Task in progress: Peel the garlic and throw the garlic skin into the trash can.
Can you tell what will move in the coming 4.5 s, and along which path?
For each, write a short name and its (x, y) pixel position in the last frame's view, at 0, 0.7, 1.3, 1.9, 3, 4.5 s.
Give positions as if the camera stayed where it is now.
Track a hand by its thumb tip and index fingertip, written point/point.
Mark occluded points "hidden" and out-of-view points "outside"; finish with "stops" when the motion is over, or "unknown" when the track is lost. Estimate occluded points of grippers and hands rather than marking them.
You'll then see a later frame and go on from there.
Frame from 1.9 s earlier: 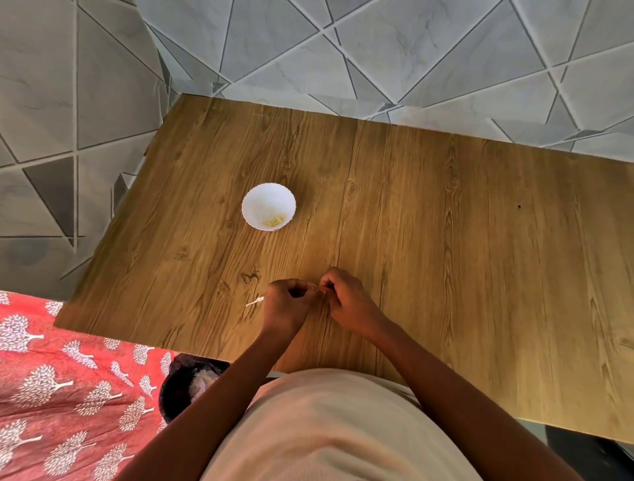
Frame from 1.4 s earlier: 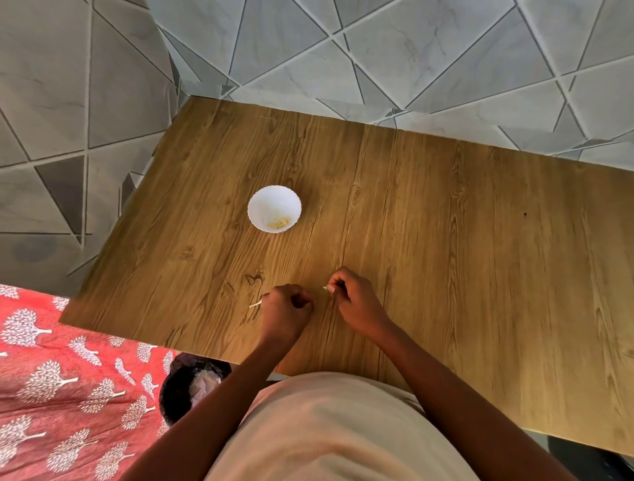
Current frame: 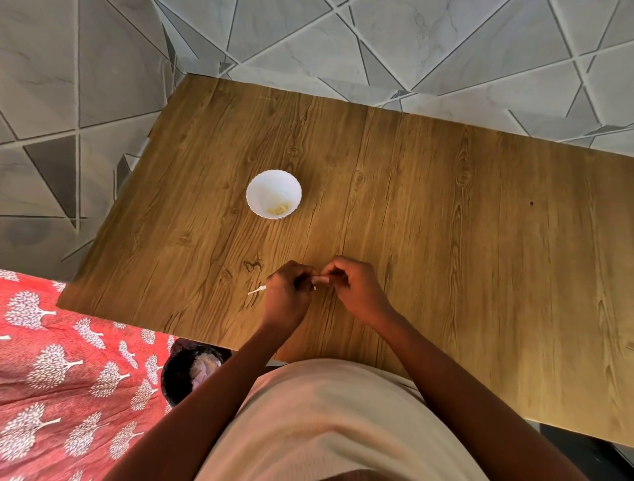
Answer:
small garlic clove: (316, 281) (319, 276) (324, 274) (318, 280) (303, 246) (301, 247)
left hand: (314, 279)/(317, 277) (311, 278)/(314, 274) (307, 288)/(313, 286) (310, 281)/(313, 280) (297, 297)/(303, 292) (260, 312)/(252, 286)
right hand: (327, 278)/(320, 276) (329, 277)/(321, 269) (334, 277)/(326, 278) (327, 285)/(324, 279) (314, 246)/(308, 246) (298, 285)/(303, 267)

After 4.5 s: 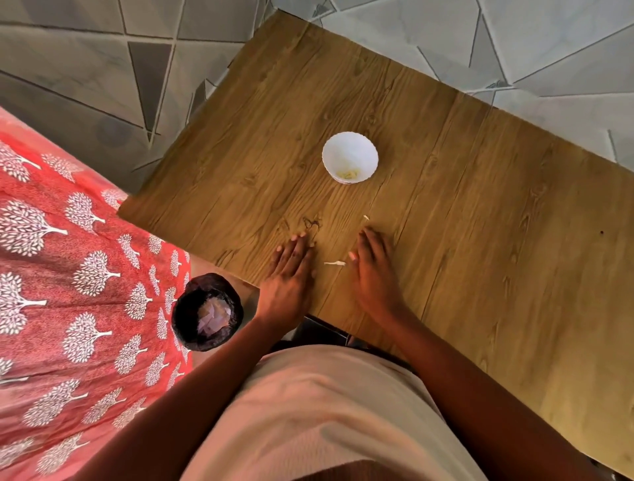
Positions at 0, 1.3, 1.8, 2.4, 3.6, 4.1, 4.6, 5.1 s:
white garlic skin: (335, 263) (337, 282) (327, 265) (288, 269) (278, 286) (274, 284) (238, 289) (136, 324)
left hand: (312, 270)/(308, 243) (308, 272)/(315, 248) (323, 229)/(354, 237) (284, 230)/(320, 225) (272, 240)/(311, 237) (276, 241)/(314, 240) (261, 251)/(297, 249) (158, 295)/(182, 277)
right hand: (354, 254)/(359, 237) (352, 288)/(348, 281) (334, 252)/(325, 246) (363, 257)/(355, 247) (342, 263)/(335, 261) (346, 262)/(341, 258) (329, 274)/(319, 268) (170, 300)/(164, 304)

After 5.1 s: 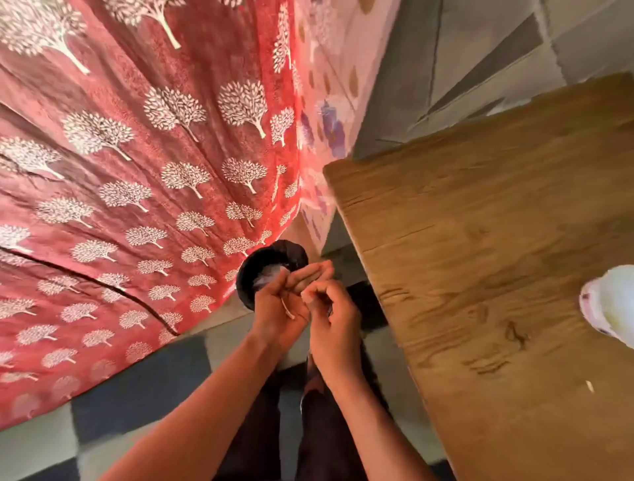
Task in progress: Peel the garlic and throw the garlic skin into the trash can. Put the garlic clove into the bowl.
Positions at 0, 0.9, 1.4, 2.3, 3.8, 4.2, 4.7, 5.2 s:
left hand: (292, 268)/(325, 271) (252, 268)/(272, 272) (251, 277)/(264, 271) (262, 287)/(269, 281) (358, 347)/(372, 338) (529, 392)/(561, 380) (580, 381)/(577, 365) (628, 308)/outside
right hand: (310, 292)/(306, 294) (266, 272)/(269, 264) (254, 277)/(254, 266) (272, 274)/(268, 277) (407, 367)/(404, 356) (573, 439)/(585, 421) (585, 438)/(582, 420) (581, 433)/(588, 415)

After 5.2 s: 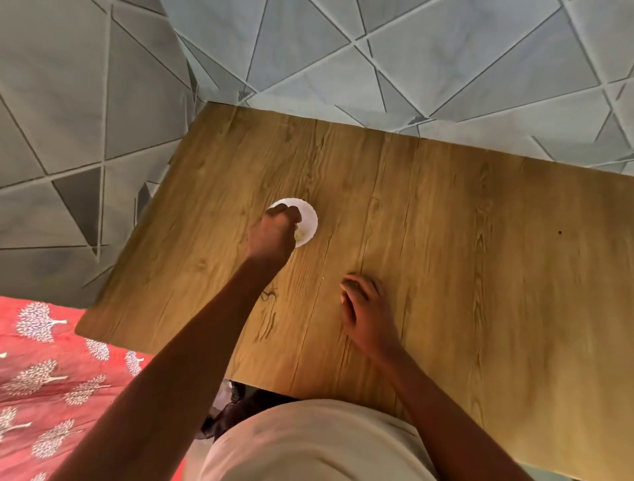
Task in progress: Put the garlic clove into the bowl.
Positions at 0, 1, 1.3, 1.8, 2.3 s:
left hand: (287, 227)/(295, 218) (319, 279)/(319, 278) (313, 298)/(317, 296) (237, 367)/(232, 367) (147, 425)/(149, 415)
right hand: (344, 299)/(344, 285) (347, 300)/(344, 286) (346, 300)/(344, 285) (277, 354)/(268, 339) (129, 448)/(130, 421)

